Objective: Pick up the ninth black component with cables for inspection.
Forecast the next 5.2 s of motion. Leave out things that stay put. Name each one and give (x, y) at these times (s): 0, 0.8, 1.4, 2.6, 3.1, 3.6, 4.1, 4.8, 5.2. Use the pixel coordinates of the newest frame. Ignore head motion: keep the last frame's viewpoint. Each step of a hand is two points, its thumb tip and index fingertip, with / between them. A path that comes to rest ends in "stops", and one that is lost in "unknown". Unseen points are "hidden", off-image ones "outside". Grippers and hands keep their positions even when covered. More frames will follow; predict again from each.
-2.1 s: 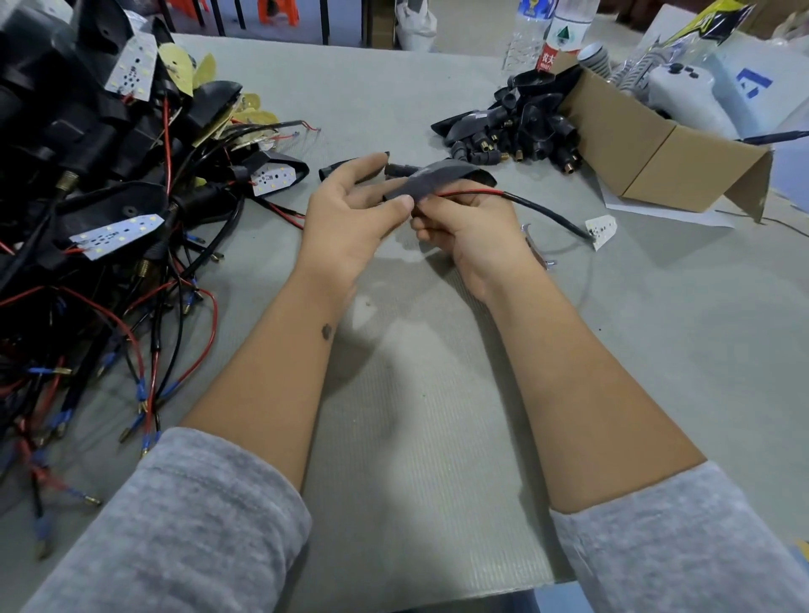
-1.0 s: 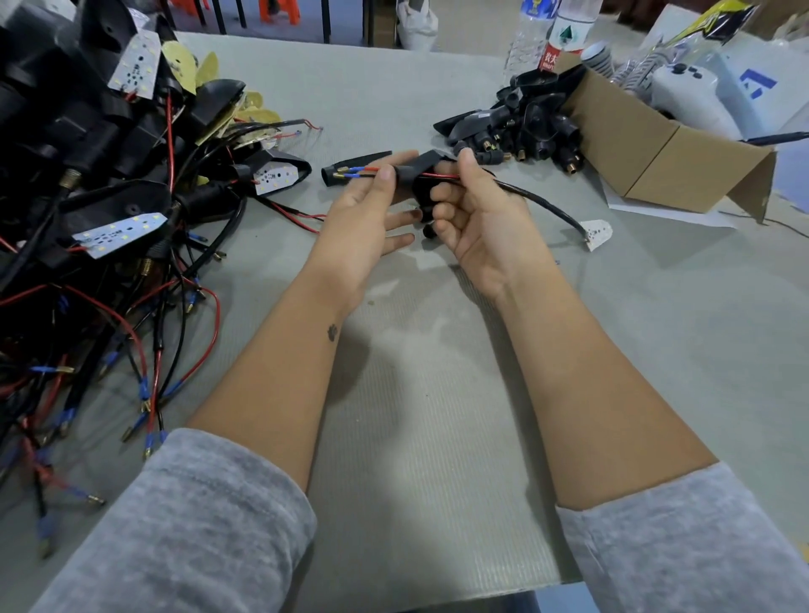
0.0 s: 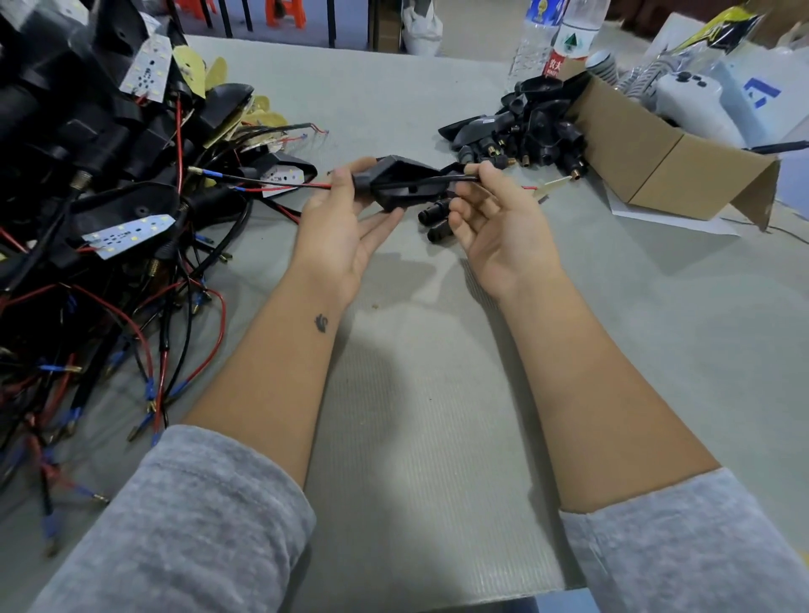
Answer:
black plastic lamp housing: (402, 182) (398, 165) (375, 157) (402, 167) (440, 195) (414, 184) (412, 191) (429, 196) (410, 195)
LED board with red and black cable: (551, 186) (514, 180) (498, 182) (471, 184) (446, 203) (433, 190) (419, 197) (419, 200) (404, 195)
left hand: (337, 169)/(377, 165) (326, 159)/(368, 153) (306, 165)/(346, 165) (334, 156)/(365, 171) (396, 168)/(425, 187) (374, 156)/(410, 163) (372, 166)/(403, 171) (358, 166)/(401, 181) (327, 154)/(370, 171)
right hand: (478, 168)/(465, 173) (454, 186)/(444, 201) (464, 223)/(447, 201) (469, 170)/(457, 183) (444, 184)/(437, 198) (439, 194)/(432, 183) (432, 198)/(428, 202) (422, 206)/(445, 177) (409, 195)/(423, 206)

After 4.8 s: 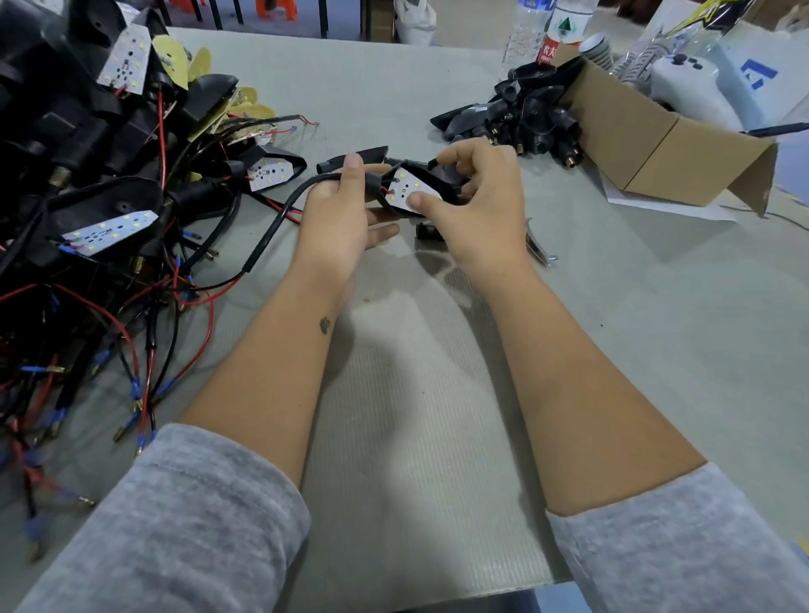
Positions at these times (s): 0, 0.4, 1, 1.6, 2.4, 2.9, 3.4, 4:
black plastic lamp housing: (420, 187) (400, 186) (393, 204) (414, 291) (445, 302) (458, 314) (468, 321) (473, 378)
LED board with red and black cable: (410, 191) (394, 186) (389, 204) (413, 290) (452, 295) (477, 302) (497, 301) (486, 391)
left hand: (347, 157)/(391, 171) (314, 146)/(359, 162) (332, 150)/(362, 167) (432, 201)/(440, 238) (391, 195)/(412, 213) (268, 162)/(300, 164) (265, 172)/(296, 170) (398, 184)/(413, 198)
right hand: (413, 197)/(436, 167) (400, 186)/(414, 197) (388, 208)/(408, 224) (420, 168)/(398, 200) (426, 187)/(419, 204) (406, 206)/(401, 231) (397, 233)/(389, 254) (443, 170)/(422, 182)

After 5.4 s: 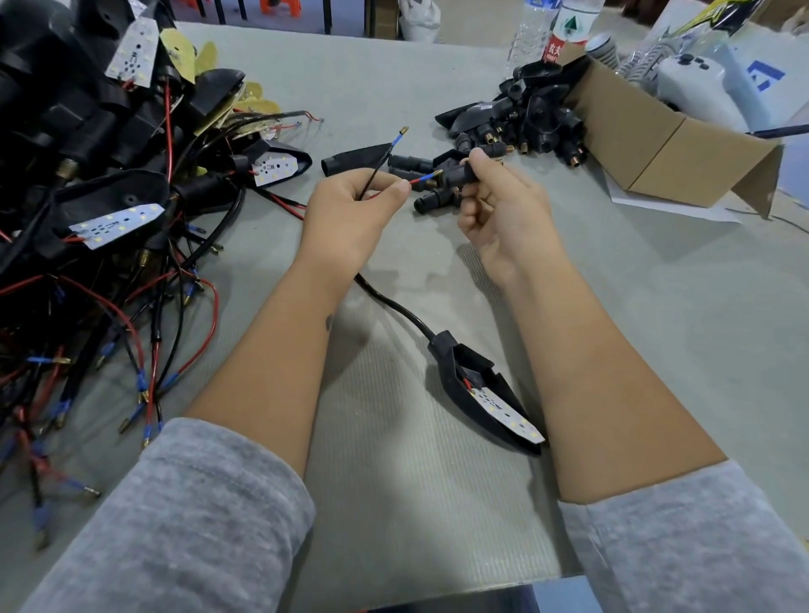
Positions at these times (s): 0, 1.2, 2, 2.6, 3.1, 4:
black plastic lamp housing: (488, 394) (490, 397) (500, 406) stops
LED board with red and black cable: (503, 413) (505, 416) (515, 428) (511, 427) (513, 432) (504, 418)
black rubber stalk with brass thread: (465, 172) (456, 173) (444, 174) (439, 178) (436, 181) (445, 176)
left hand: (406, 181)/(410, 192) (395, 172)/(400, 177) (381, 199)/(394, 191) (393, 210)/(406, 176) (408, 201)/(396, 177) (391, 187)/(407, 181)
right hand: (468, 157)/(464, 173) (450, 169)/(450, 158) (436, 170)/(435, 164) (428, 176)/(430, 169) (474, 158)/(430, 168) (478, 161)/(445, 158)

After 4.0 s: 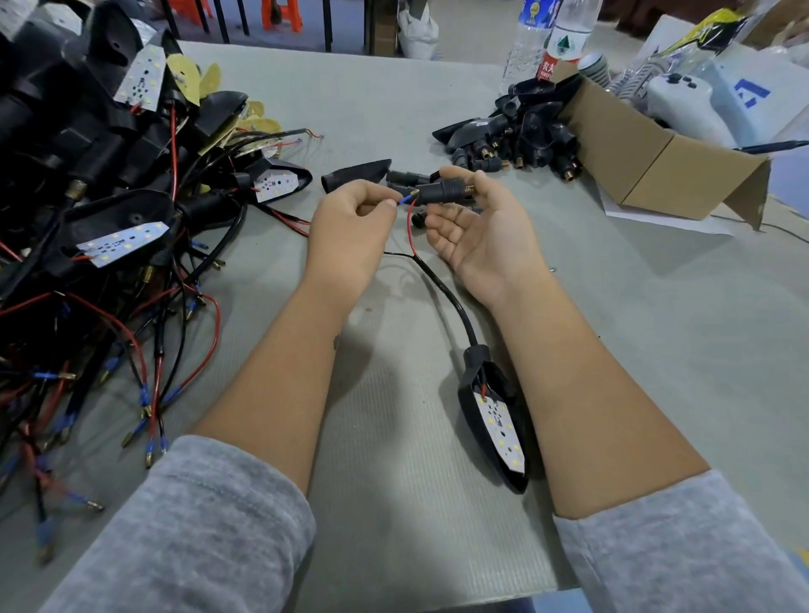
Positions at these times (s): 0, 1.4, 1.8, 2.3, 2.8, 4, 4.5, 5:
black plastic lamp housing: (494, 421) (496, 424) (494, 423) (494, 423) (493, 422) (467, 412) (374, 387) (371, 386)
LED board with red and black cable: (499, 430) (502, 434) (502, 433) (500, 433) (499, 431) (473, 423) (368, 387) (365, 387)
left hand: (388, 203)/(402, 197) (399, 198)/(401, 205) (380, 196)/(387, 200) (377, 196)/(387, 201) (385, 199)/(396, 206) (406, 205)/(418, 210) (400, 214)/(429, 201) (414, 214)/(407, 154)
right hand: (472, 177)/(440, 175) (467, 172)/(432, 176) (463, 173)/(426, 177) (462, 172)/(425, 176) (444, 189)/(423, 184) (447, 175)/(442, 180) (462, 170)/(455, 190) (446, 180)/(448, 196)

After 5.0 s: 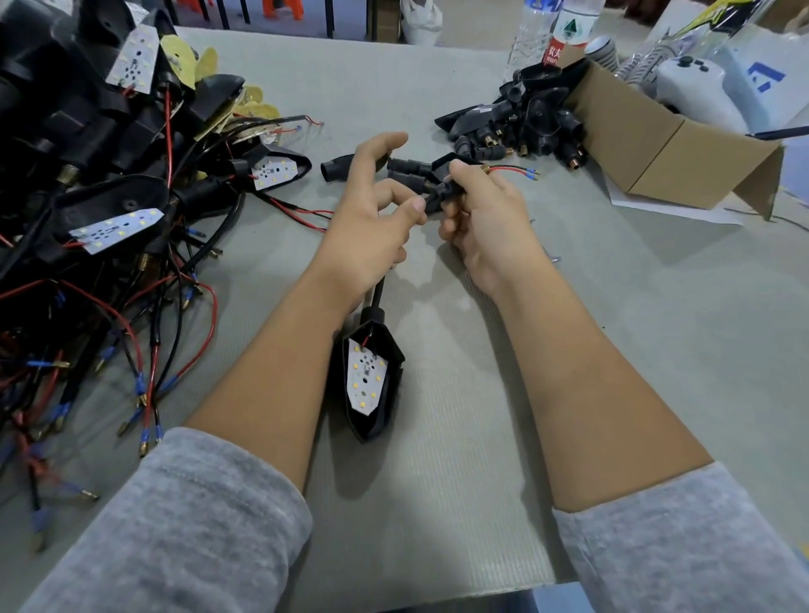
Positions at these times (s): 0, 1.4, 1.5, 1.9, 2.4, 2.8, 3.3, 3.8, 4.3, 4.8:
black plastic lamp housing: (372, 377) (375, 315) (378, 301) (381, 298) (389, 224) (387, 208) (387, 199) (365, 194) (343, 184) (345, 191)
LED board with red and black cable: (365, 378) (367, 314) (372, 301) (376, 298) (386, 224) (387, 206) (388, 199) (365, 194) (345, 185) (347, 191)
black rubber stalk with brass thread: (446, 191) (448, 189) (453, 190) (441, 199) (496, 180) (476, 176) (461, 169) (462, 174) (425, 175) (424, 181)
left hand: (415, 202)/(408, 139) (430, 207)/(445, 241) (430, 211)/(445, 245) (428, 210)/(441, 242) (402, 194)/(420, 189) (389, 184)/(407, 174) (390, 173)/(410, 167) (368, 172)/(379, 165) (349, 166)/(351, 168) (350, 174)/(351, 173)
right hand: (449, 167)/(451, 184) (446, 162)/(449, 188) (463, 156)/(462, 182) (430, 170)/(439, 196) (502, 156)/(483, 174) (480, 152)/(471, 173) (480, 147)/(453, 157) (496, 160)/(484, 167) (495, 160)/(481, 170) (474, 163)/(470, 171)

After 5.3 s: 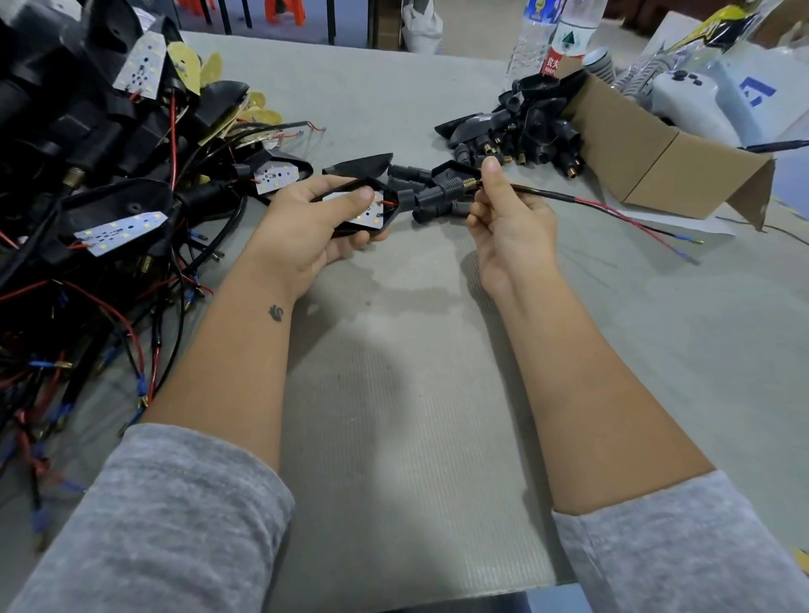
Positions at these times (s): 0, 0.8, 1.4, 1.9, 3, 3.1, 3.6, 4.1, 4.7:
black plastic lamp housing: (358, 209) (353, 201) (358, 203) (357, 209) (334, 169) (322, 167) (312, 147) (324, 136) outside
LED board with red and black cable: (359, 209) (354, 202) (359, 203) (360, 211) (332, 168) (321, 165) (312, 145) (323, 131) outside
black rubber stalk with brass thread: (440, 195) (431, 182) (439, 186) (440, 199) (417, 185) (403, 189) (358, 208) (338, 206) outside
left hand: (372, 192)/(371, 189) (361, 185)/(360, 182) (370, 187)/(373, 182) (371, 194)/(372, 187) (311, 165)/(327, 168) (300, 168)/(314, 166) (312, 179)/(320, 165) (338, 189)/(338, 163) outside
right hand: (479, 166)/(481, 186) (477, 173)/(467, 174) (476, 169)/(468, 171) (483, 174)/(476, 191) (445, 188)/(451, 179) (431, 197)/(433, 189) (389, 264)/(358, 257) (358, 259)/(328, 265) outside

